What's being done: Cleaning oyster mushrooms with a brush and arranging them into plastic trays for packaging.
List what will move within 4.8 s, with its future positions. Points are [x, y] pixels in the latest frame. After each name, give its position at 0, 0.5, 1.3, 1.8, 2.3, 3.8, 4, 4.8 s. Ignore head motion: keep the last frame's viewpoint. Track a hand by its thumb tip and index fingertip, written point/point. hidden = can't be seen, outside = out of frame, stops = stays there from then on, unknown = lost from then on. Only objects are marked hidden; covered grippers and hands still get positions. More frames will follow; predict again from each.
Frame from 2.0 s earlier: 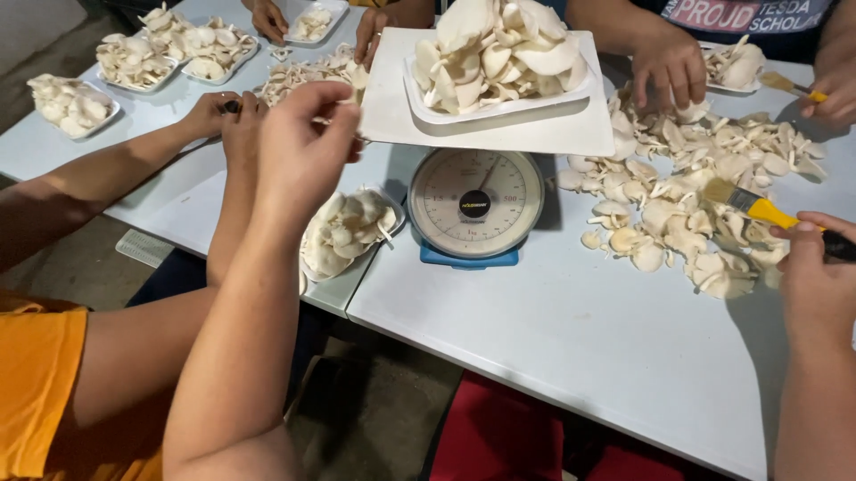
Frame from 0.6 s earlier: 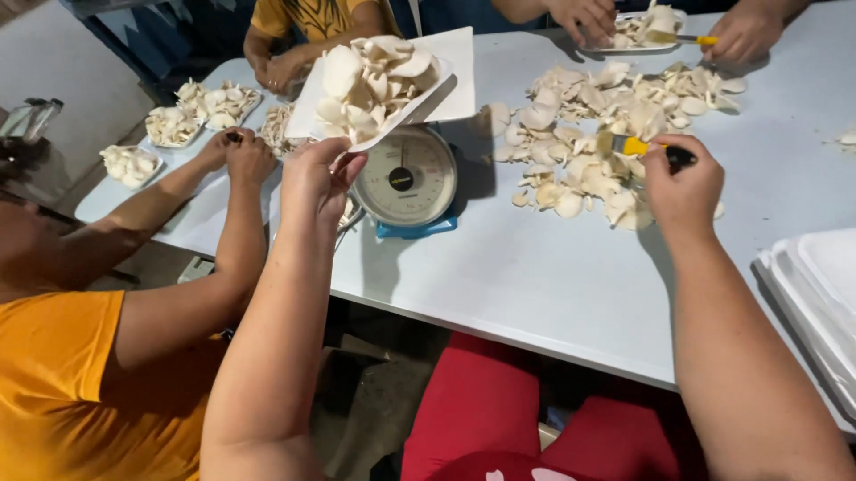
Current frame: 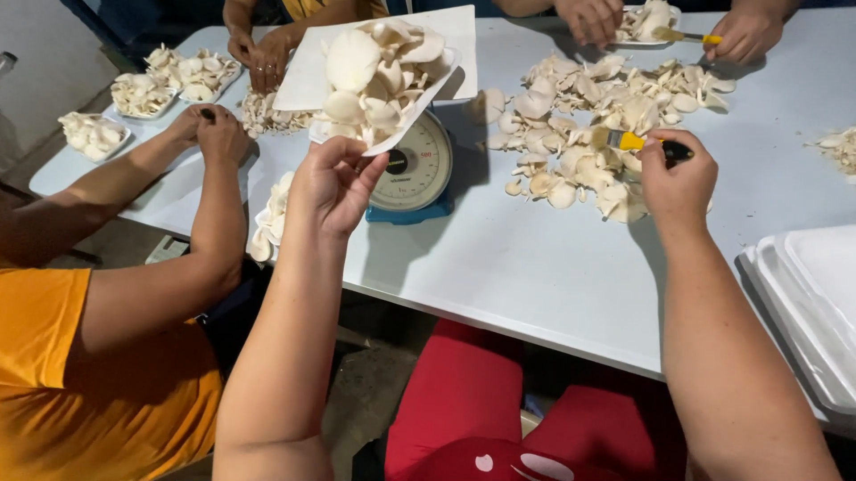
white foam tray of oyster mushrooms: [384, 83] [322, 171] [323, 301] [323, 292] [363, 293] [426, 287] stops
yellow and black brush: [631, 142] [641, 142] [631, 143] [634, 148] [631, 151] [458, 389] stops
oval oyster mushroom: [261, 244] [261, 244] [261, 244] [261, 244] [261, 244] [261, 244] [257, 246] [262, 197]
left hand: [360, 145]/[350, 142] [301, 257]/[281, 190] [309, 368]/[299, 316] [317, 352]/[302, 311] [349, 352]/[338, 309] [258, 285]/[237, 270] [253, 265]/[255, 258] [252, 201]/[260, 188]
right hand: [656, 144]/[648, 137] [666, 145]/[660, 138] [661, 149]/[656, 140] [644, 142]/[642, 135] [665, 150]/[663, 144] [445, 344]/[451, 353] [442, 342]/[440, 356] [443, 346]/[462, 357]

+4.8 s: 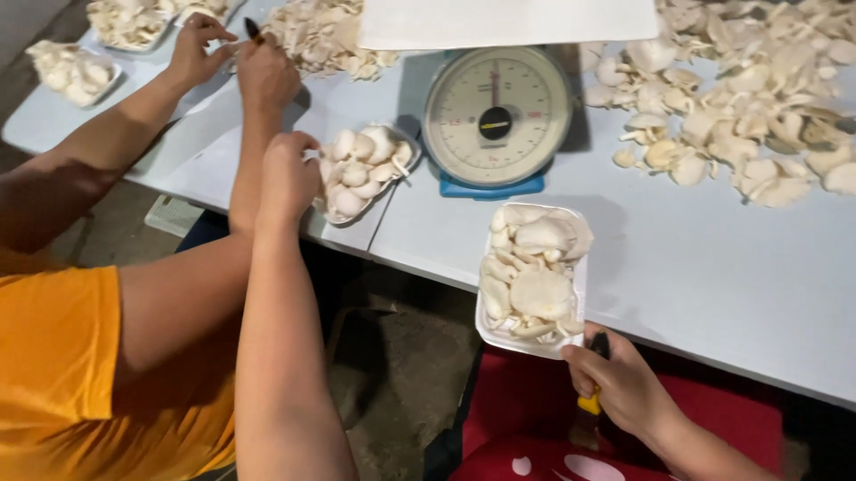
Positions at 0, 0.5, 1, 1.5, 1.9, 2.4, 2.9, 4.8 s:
white foam tray of oyster mushrooms: [535, 278] [537, 281] [513, 289] [476, 289] [446, 274] [409, 238] [390, 210] [418, 177]
yellow and black brush: [590, 400] [599, 404] [589, 406] [564, 400] [534, 381] [475, 345] [430, 321] hidden
white foam tray of oyster mushrooms: [364, 170] [360, 166] [359, 161] [346, 158] [335, 149] outside stops
left hand: [306, 163]/[315, 147] [363, 208]/[359, 213] [357, 209]/[360, 210] [341, 203]/[343, 210] [344, 186]/[344, 191] [343, 172]/[339, 164] [283, 142]/[288, 140] [827, 242]/[815, 210]
right hand: [564, 348]/[591, 364] [577, 348]/[593, 355] [565, 357]/[548, 350] [535, 354]/[518, 344] [501, 334]/[491, 324] [444, 294]/[440, 285] [409, 263]/[411, 265] unknown

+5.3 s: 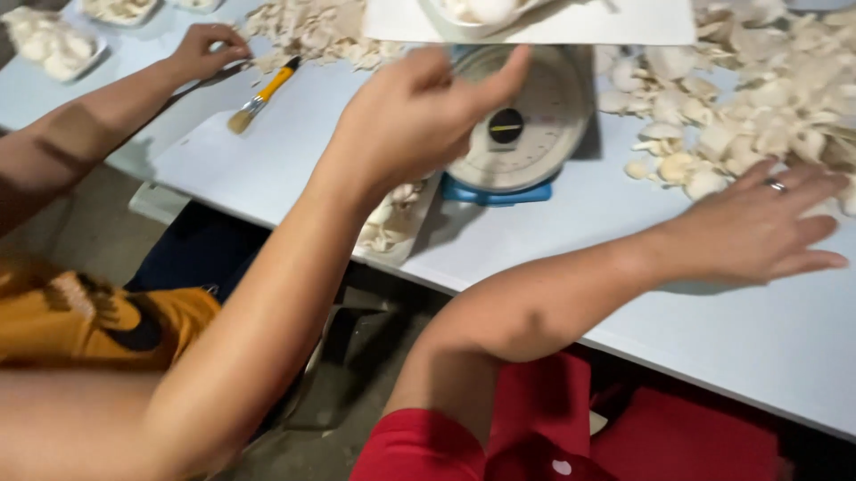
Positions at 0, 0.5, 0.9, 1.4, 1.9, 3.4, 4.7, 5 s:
shallow white foam tray: hidden outside outside outside outside [752, 291] stops
left hand: [836, 268]/[823, 235] [818, 252]/[811, 219] [831, 254]/[826, 225] [830, 259]/[830, 232] [819, 249]/[811, 223] [702, 162]/[704, 153] [655, 142]/[652, 136] [677, 132]/[690, 123]

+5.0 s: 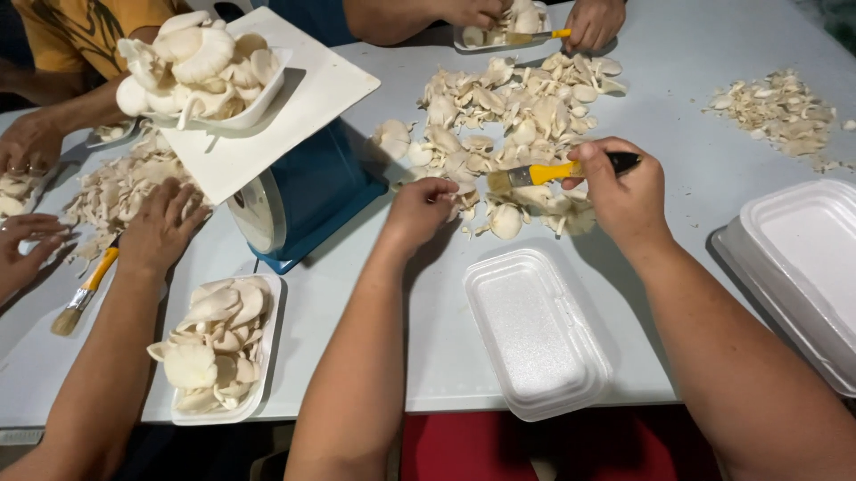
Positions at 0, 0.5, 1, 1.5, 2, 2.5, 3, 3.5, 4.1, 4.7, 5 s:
yellow and black brush: [551, 171] [558, 166] [578, 158] [582, 154] [573, 153] [569, 159] [595, 143] [577, 150] [569, 152] [551, 168] [547, 173]
round oyster mushroom: [461, 200] [467, 205] [424, 229] [421, 232] stops
small white oyster mushroom: hidden hidden hidden hidden hidden [433, 167] [511, 269] [513, 285] stops
small cream oyster mushroom: hidden hidden hidden hidden hidden hidden hidden hidden [466, 162] [447, 197] [460, 209]
left hand: [449, 205]/[458, 193] [459, 202]/[463, 190] [412, 217]/[415, 212] [452, 212]/[462, 202] [416, 186]/[417, 167] [432, 177]/[429, 167] [497, 262]/[516, 262] [468, 176]/[479, 167] [455, 167]/[457, 153] [438, 203]/[435, 193] [450, 212]/[448, 197]
right hand: [580, 145]/[567, 159] [620, 126]/[587, 150] [622, 124]/[598, 150] [611, 131]/[598, 145] [580, 149]/[582, 150] [601, 142]/[582, 153] [629, 131]/[617, 140] [583, 153]/[588, 150] [573, 160]/[578, 155] [582, 146]/[567, 159] [587, 138]/[570, 156]

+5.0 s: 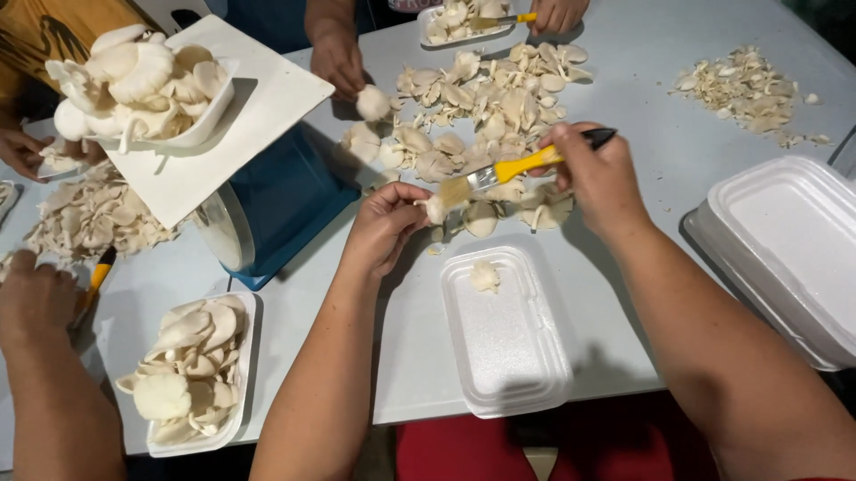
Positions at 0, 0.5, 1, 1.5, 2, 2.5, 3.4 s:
yellow and black brush: [519, 166] [543, 145] [547, 145] [545, 152] [546, 153] [553, 147] [545, 153]
round oyster mushroom: [397, 236] [397, 236] [397, 236] [397, 236] [429, 213] [461, 190] [448, 276]
small cream oyster mushroom: [435, 208] [439, 235] [505, 326] stops
left hand: [426, 211]/[423, 196] [434, 226]/[444, 223] [471, 291]/[475, 297] [493, 289]/[507, 297] [461, 217]/[473, 206] [446, 194]/[447, 190] [448, 255]/[466, 254]
right hand: [557, 127]/[541, 146] [582, 115]/[565, 132] [582, 117]/[568, 134] [568, 126]/[561, 141] [567, 130]/[562, 144] [588, 121]/[572, 137] [580, 121]/[562, 139]

